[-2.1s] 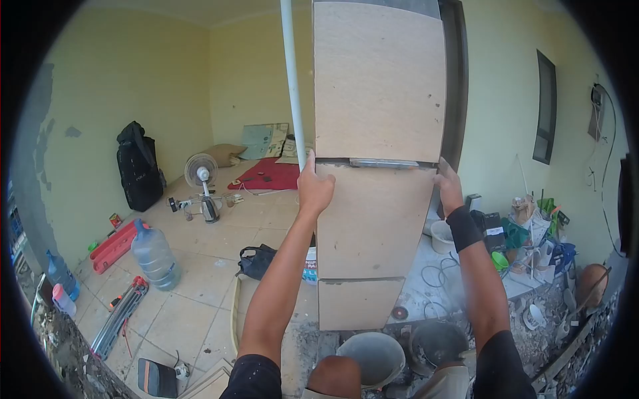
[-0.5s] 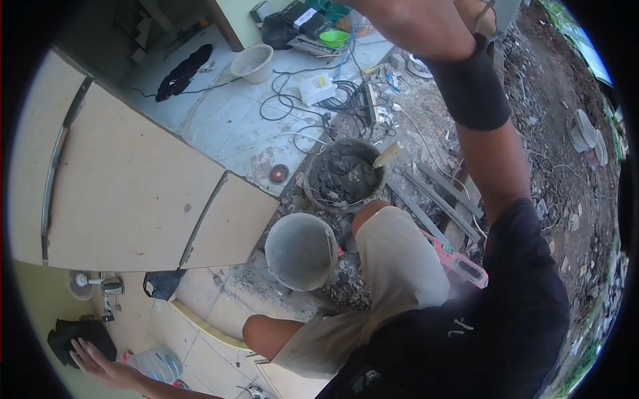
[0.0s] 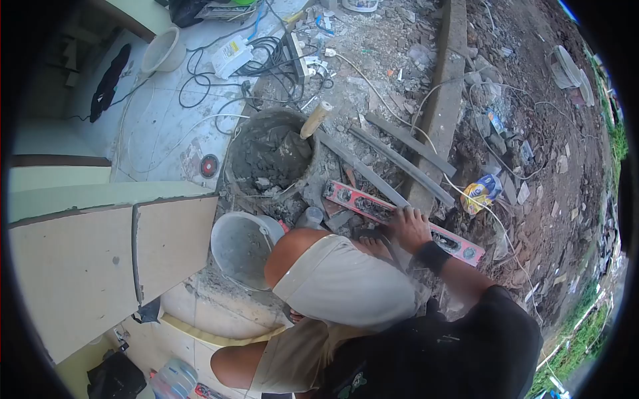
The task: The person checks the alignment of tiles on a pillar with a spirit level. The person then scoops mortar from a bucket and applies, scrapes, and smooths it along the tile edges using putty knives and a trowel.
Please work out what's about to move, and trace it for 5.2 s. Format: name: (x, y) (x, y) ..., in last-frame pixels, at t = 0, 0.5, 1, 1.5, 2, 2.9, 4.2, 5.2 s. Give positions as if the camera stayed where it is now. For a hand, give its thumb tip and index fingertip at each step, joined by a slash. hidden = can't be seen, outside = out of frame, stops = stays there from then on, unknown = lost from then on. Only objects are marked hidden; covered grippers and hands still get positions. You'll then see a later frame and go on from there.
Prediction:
red spirit level: (401, 219) (420, 175) hidden hidden hidden hidden hidden (434, 100)
left hand: (215, 375)/(207, 378) (202, 364)/(194, 369) (123, 340)/(93, 314) (186, 300)/(148, 268) (205, 315)/(179, 294) (205, 316)/(181, 294) outside/(244, 397) (365, 390)/(365, 377)
right hand: (396, 230)/(401, 213) (430, 205)/(447, 174) unknown

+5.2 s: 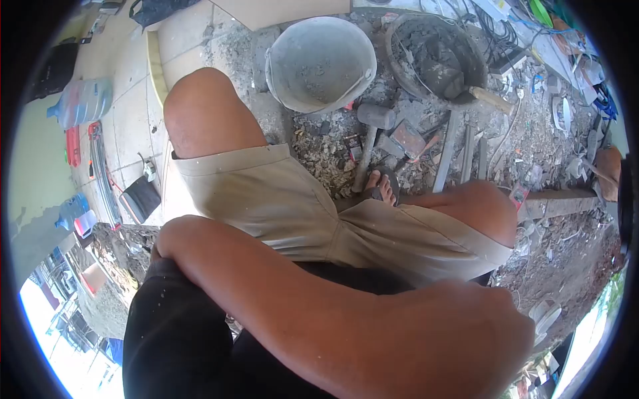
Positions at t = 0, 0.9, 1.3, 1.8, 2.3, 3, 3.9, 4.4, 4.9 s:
rusty wide putty knife: (408, 140) (408, 140) (410, 137) (466, 121) (451, 133) (343, 53) (335, 71) outside hidden
light grey bucket: (321, 66) (321, 66) (321, 66) (321, 66) (321, 66) (323, 64) (319, 62) (283, 35) (283, 35)
left hand: (400, 339)/(428, 323) (219, 85)/(220, 84) (256, 76)/(256, 71) (251, 93)/(251, 86) (251, 96)/(250, 91) (281, 68)/(271, 71) (284, 83)/(273, 86) (228, 88)/(218, 78) unknown
right hand: (495, 236)/(495, 235) (457, 182)/(465, 175) (409, 157)/(410, 147) (468, 137)/(470, 135) (456, 146)/(459, 153) (349, 51)/(352, 50) (350, 70)/(354, 66) outside unknown

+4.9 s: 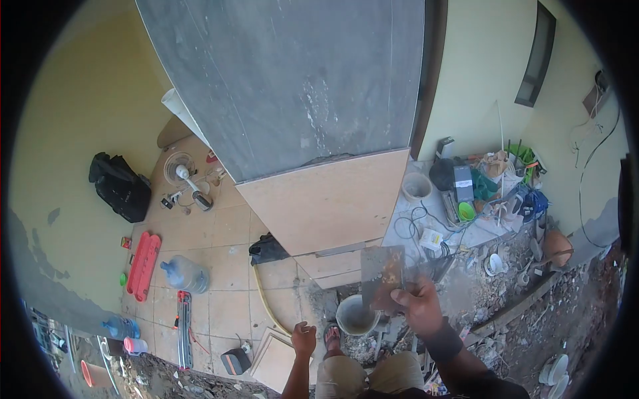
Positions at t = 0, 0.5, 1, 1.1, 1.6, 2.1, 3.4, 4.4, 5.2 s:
rusty wide putty knife: (383, 278) (306, 195) (275, 181) (274, 180) (268, 177) (319, 167) (368, 152) (256, 177) (254, 175)
left hand: (314, 328)/(305, 323) (281, 292)/(276, 286) (294, 244)/(303, 235) (303, 250)/(312, 241) (289, 238)/(298, 234) (282, 229)/(309, 229) (299, 255)/(318, 257) (284, 251)/(303, 251) (272, 242)/(300, 241)
right hand: (393, 294)/(392, 279) (296, 213)/(305, 194) (255, 183)/(267, 185) (254, 181)/(263, 187) (248, 171)/(250, 188) (303, 165)/(308, 176) (368, 144)/(371, 154) (243, 172)/(252, 183) (248, 176)/(245, 190)

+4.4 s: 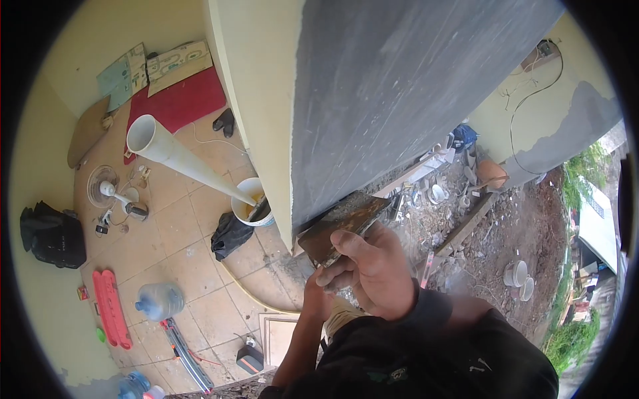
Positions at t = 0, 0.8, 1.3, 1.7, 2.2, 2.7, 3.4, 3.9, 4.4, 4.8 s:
rusty wide putty knife: (341, 226) (342, 228) (338, 228) (359, 233) (352, 237) (326, 232) (383, 215) (410, 202) (415, 186) (413, 188)
left hand: (325, 263)/(338, 255) (333, 268)/(347, 252) (338, 262)/(351, 248) (328, 271)/(333, 258) (315, 257)/(285, 218) (318, 232)/(291, 208) (336, 240)/(284, 222) (320, 284)/(293, 269) (299, 311)/(284, 305) (293, 311)/(293, 310)
right hand: (341, 233)/(333, 233) (351, 236)/(337, 247) (347, 232)/(339, 241) (378, 239)/(356, 238) (366, 238)/(346, 246) (347, 215)/(338, 224) (408, 203)/(396, 209) (435, 199)/(423, 203) (432, 176)/(421, 180) (418, 189)/(406, 194)

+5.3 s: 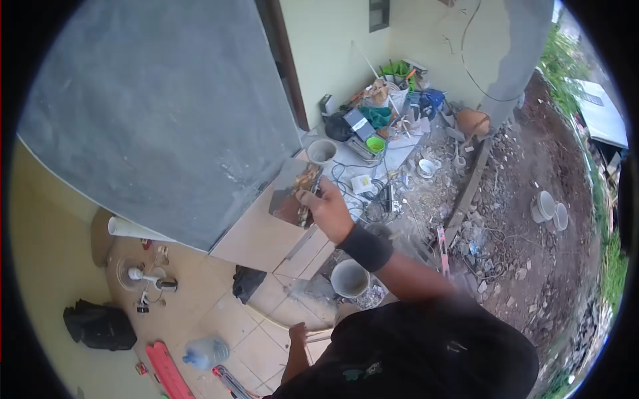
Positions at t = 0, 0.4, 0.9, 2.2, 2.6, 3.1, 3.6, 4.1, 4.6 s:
rusty wide putty knife: (296, 193) (259, 205) (258, 185) (392, 225) (403, 238) (418, 255) (416, 255) stops
left hand: (301, 323)/(304, 323) (309, 322)/(309, 321) (308, 333)/(311, 332) (335, 347)/(333, 348) (378, 273)/(371, 268) (385, 234)/(384, 235) (377, 246)/(374, 246) (381, 242)/(378, 244) (381, 245)/(377, 249)
right hand: (302, 195)/(297, 188) (276, 207)/(281, 201) (272, 184)/(275, 176) (396, 225)/(395, 225) (407, 239)/(408, 240) (420, 254)/(421, 256) (418, 256)/(418, 256) stops

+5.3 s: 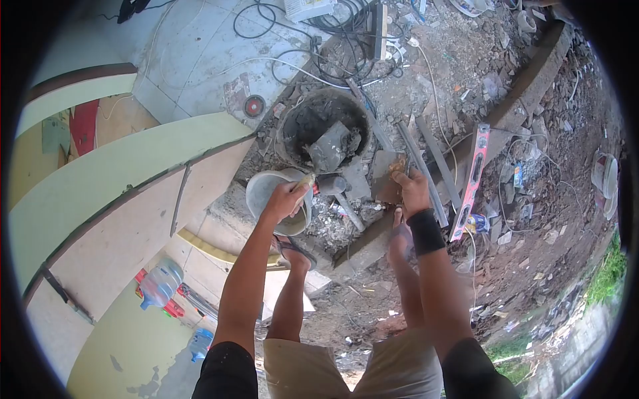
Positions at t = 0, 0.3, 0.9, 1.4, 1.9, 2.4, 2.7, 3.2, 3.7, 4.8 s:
rusty wide putty knife: (389, 177) (360, 167) (365, 150) (273, 202) hidden hidden hidden hidden hidden hidden
wooden-handled trowel: (319, 166) (302, 171) (305, 169) hidden hidden hidden hidden (151, 335) stops
left hand: (308, 189)/(306, 198) (302, 218)/(298, 209) (313, 207)/(301, 191) (284, 261)/(260, 236) (133, 386)/(111, 375) unknown
right hand: (396, 174)/(392, 171) (367, 163)/(366, 161) (372, 154)/(372, 145) (276, 220)/(281, 183) unknown

